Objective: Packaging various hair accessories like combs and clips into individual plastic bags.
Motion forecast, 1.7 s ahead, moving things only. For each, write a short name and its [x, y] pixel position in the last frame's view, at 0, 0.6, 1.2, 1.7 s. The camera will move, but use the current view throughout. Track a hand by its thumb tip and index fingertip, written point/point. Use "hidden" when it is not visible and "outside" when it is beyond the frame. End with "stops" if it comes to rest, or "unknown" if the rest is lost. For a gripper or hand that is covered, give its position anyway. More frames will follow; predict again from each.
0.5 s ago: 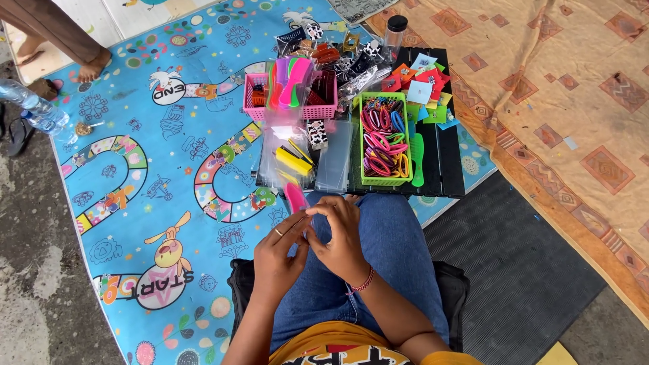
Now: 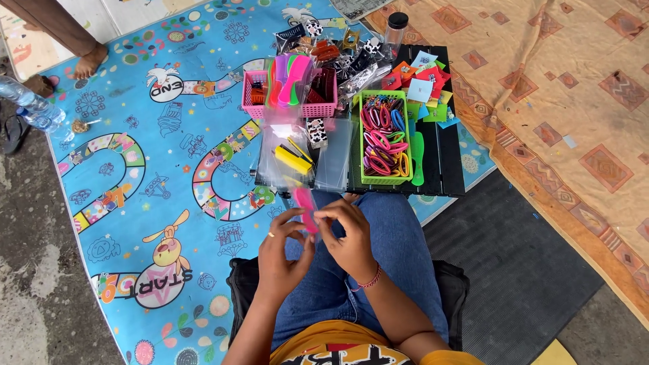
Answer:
pink comb in a clear plastic bag: [305, 211] [310, 202] [269, 193] [274, 181]
left hand: [308, 234]/[307, 228] [300, 232]/[309, 264] [278, 212]/[275, 229] [298, 210]/[296, 211]
right hand: [319, 217]/[311, 214] [336, 219]/[329, 217] [302, 220]/[300, 190] [297, 221]/[298, 180]

